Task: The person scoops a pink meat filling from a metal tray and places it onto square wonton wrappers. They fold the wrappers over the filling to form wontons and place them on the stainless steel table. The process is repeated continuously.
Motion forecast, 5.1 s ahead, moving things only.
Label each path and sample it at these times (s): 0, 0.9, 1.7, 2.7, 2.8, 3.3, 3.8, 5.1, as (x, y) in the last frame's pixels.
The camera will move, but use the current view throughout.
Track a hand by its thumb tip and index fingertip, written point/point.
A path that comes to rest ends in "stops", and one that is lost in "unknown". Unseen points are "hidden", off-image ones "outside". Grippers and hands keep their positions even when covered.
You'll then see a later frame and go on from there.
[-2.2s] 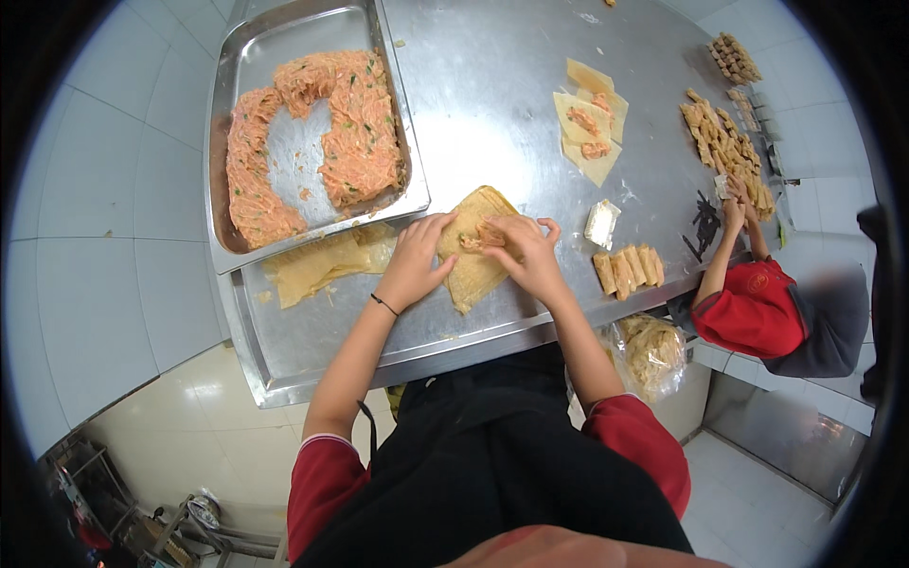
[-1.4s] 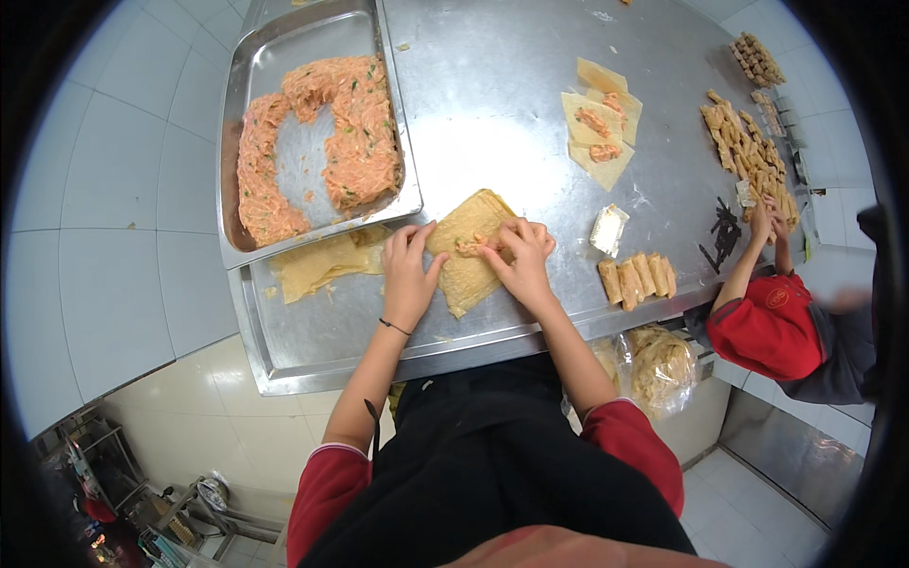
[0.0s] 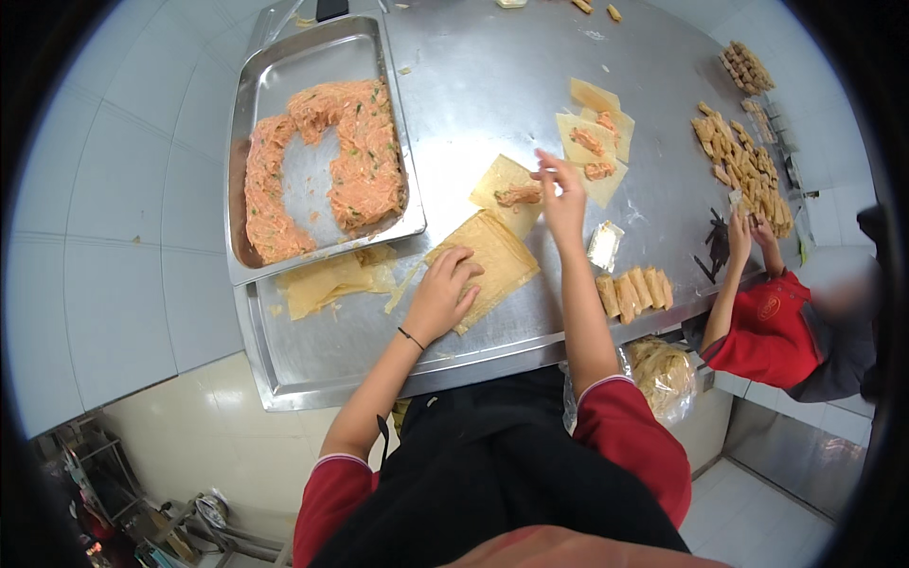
wonton wrapper with filling: (511, 195) (503, 185) (503, 185) (554, 142) (546, 146) stops
left hand: (477, 289)/(478, 271) (493, 290)/(495, 267) (485, 292)/(489, 272) (486, 292)/(489, 271) (488, 290)/(490, 270) (497, 293)/(496, 270) (509, 291)/(510, 258) (499, 289)/(501, 263)
right hand: (535, 175)/(534, 157) (289, 171)/(288, 171) (383, 169)/(369, 168) (490, 130)/(483, 118) (407, 132)/(399, 123) (293, 175)/(278, 177) (301, 183)/(290, 186) (262, 199)/(260, 193)

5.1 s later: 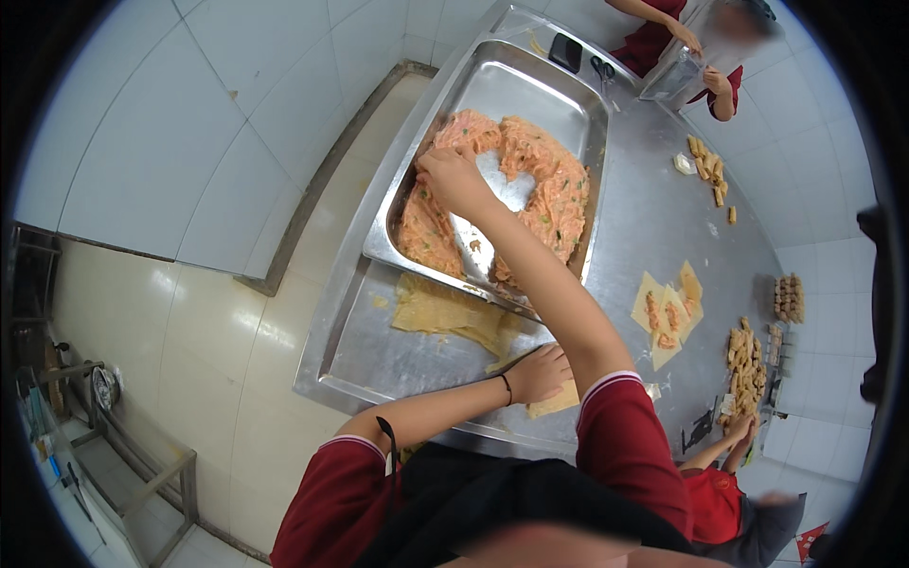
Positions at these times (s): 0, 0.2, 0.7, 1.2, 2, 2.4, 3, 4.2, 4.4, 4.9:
portion of pink meat filling: hidden hidden hidden hidden hidden hidden (472, 243) (467, 274) (514, 283) (564, 367)
left hand: (558, 391)/(573, 373) (557, 394)/(573, 375) (560, 391)/(575, 373) (559, 392)/(570, 376) (562, 390)/(576, 366) (566, 382)/(577, 366) (558, 391)/(572, 368) (548, 389)/(559, 372) (545, 382)/(562, 363) (545, 384)/(566, 339)
right hand: (422, 178)/(422, 171) (417, 197)/(417, 193) (449, 232)/(439, 224) (434, 231)/(416, 225) (454, 238)/(454, 236) (443, 238)/(437, 233) (472, 235)/(467, 227) (479, 284)/(472, 283) (517, 282)/(505, 278) (564, 378)/(564, 369)

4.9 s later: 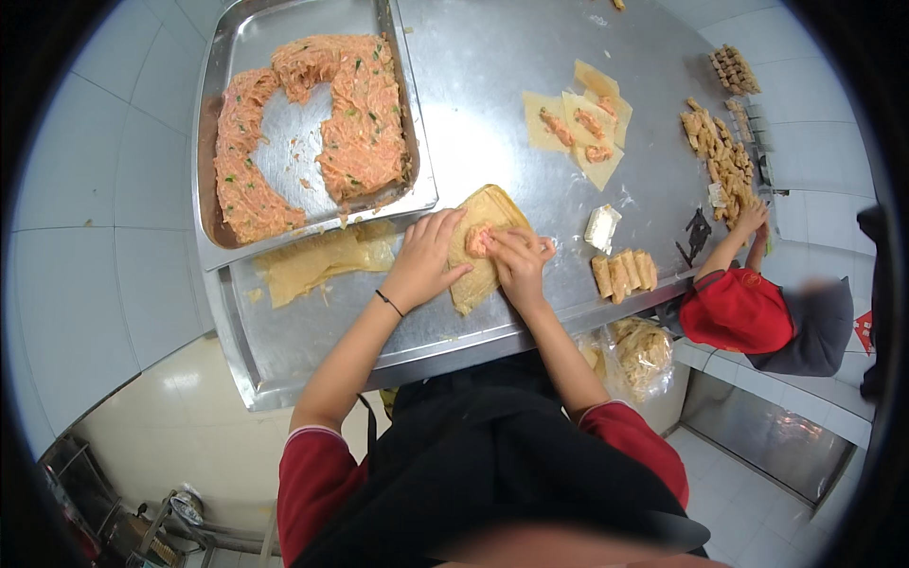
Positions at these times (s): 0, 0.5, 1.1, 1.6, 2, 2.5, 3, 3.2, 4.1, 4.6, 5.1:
square wonton wrapper: (483, 247) (483, 247) (483, 247) (483, 247) (483, 247) (483, 247) (481, 246) (479, 245) (548, 211) (502, 128) (512, 109)
portion of pink meat filling: (480, 240) (467, 244) (471, 241) (475, 237) (475, 237) (472, 244) (466, 247) (465, 247) (543, 207) (506, 130) (516, 110)
left hand: (470, 269)/(463, 211) (470, 268)/(464, 208) (481, 257)/(471, 211) (483, 253)/(472, 208) (472, 256)/(465, 210) (467, 267)/(458, 210) (437, 249)/(426, 223) (432, 246)/(425, 226) (466, 243)/(465, 218) (466, 265)/(474, 242) (480, 255)/(490, 231)
right hand: (491, 250)/(485, 242) (471, 249)/(469, 236) (301, 212)/(285, 211) (304, 217)/(299, 220) (330, 231)/(319, 228) (480, 257)/(483, 235) (472, 257)/(470, 234) (464, 262)/(468, 236) (535, 220)/(535, 199) (510, 157)/(504, 131) (538, 192)/(537, 180)

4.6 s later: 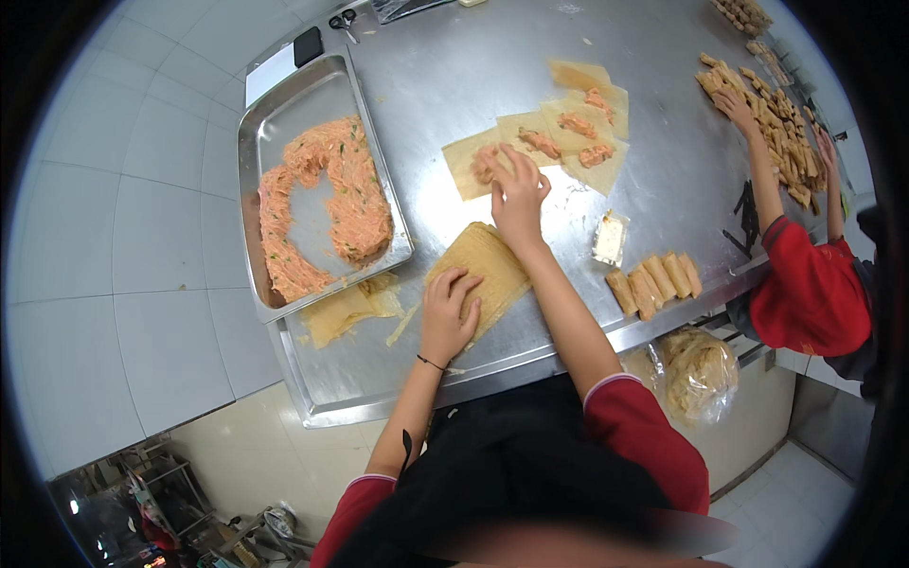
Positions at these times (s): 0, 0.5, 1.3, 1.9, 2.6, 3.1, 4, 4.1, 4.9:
square wonton wrapper: (479, 163) (485, 141) stops
portion of pink meat filling: (486, 163) (491, 139) stops
portion of pink meat filling: hidden hidden hidden hidden (329, 280) (306, 295) (324, 278) (330, 262) (479, 280)
left hand: (475, 301)/(477, 279) (487, 290)/(491, 266) (513, 283)/(510, 261) (513, 276)/(513, 254) (517, 280)/(510, 258) (505, 270)/(501, 250) (484, 289)/(484, 267) (476, 291)/(475, 263) (471, 305)/(460, 243)
right hand: (497, 189)/(482, 166) (532, 216)/(526, 204) (317, 257)/(307, 257) (327, 257)/(328, 263) (326, 277)/(342, 274) (316, 288)/(322, 291) (339, 289)/(340, 278) (351, 271)/(348, 261) (489, 289)/(482, 270)

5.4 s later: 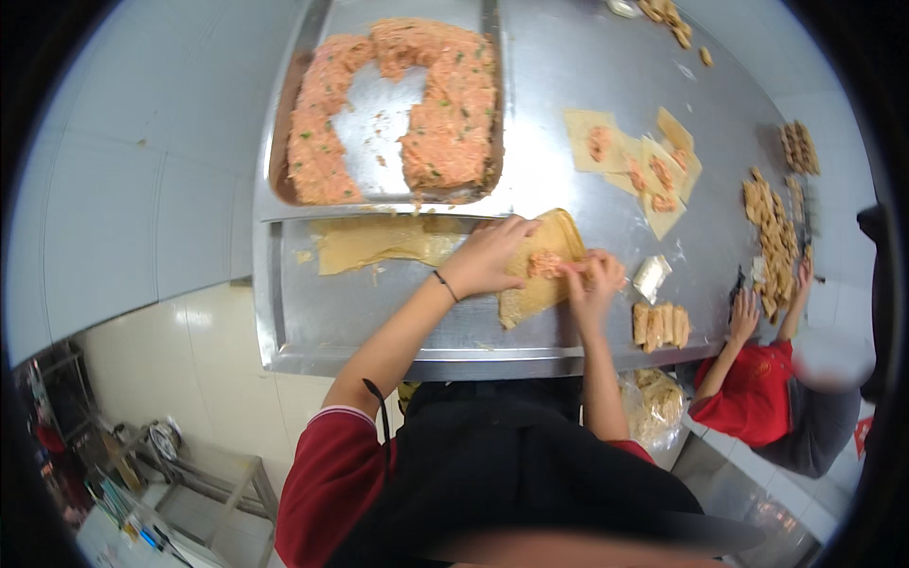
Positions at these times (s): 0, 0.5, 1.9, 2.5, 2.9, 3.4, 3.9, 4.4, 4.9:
square wonton wrapper: (543, 267) (543, 267) (534, 264) (531, 264) (584, 220) (564, 83) stops
portion of pink meat filling: (547, 266) hidden (531, 257) (518, 263) (593, 205) (569, 84) stops
left hand: (523, 285)/(540, 223) (536, 267)/(544, 218) (506, 272)/(514, 225) (496, 255)/(485, 252) (523, 283)/(529, 264) (535, 289)/(540, 268) (545, 289)/(550, 265) (542, 286)/(556, 254) (545, 279)/(554, 260)
right hand: (569, 264)/(571, 257) (360, 184)/(345, 167) (541, 270)/(544, 254) (526, 271)/(522, 256) (592, 217)/(591, 199) (511, 118)/(503, 98) (321, 169)/(306, 163) (357, 172)/(349, 170) (366, 186)/(370, 191)

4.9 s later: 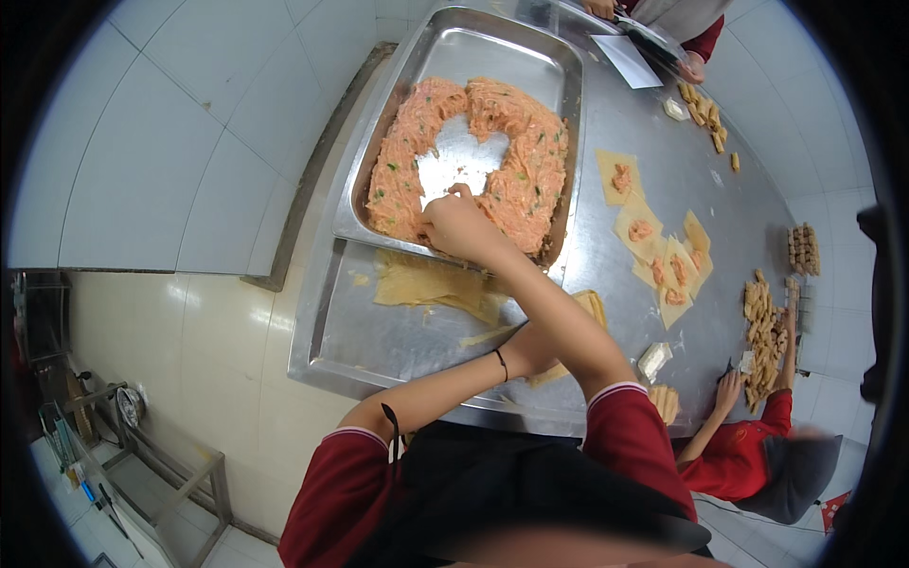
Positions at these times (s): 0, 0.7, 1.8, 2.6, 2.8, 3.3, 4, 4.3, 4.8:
portion of pink meat filling: hidden hidden (431, 226) (423, 230) (426, 235) (582, 325) (556, 328) (564, 330) (551, 323)
left hand: (566, 348)/(578, 333) (569, 347)/(574, 331) (566, 349)/(580, 328) (567, 350)/(575, 333) (562, 352)/(575, 334) (548, 347)/(566, 305) (543, 348)/(562, 297) (543, 348)/(561, 294) (544, 348)/(556, 284)
right hand: (431, 230)/(432, 235) (412, 236)/(429, 235) (429, 216)/(432, 223) (424, 232)/(418, 232) (425, 238)/(420, 241) (582, 329)/(582, 311) (570, 334)/(570, 323) (581, 329)/(584, 315) (551, 335)/(551, 323)

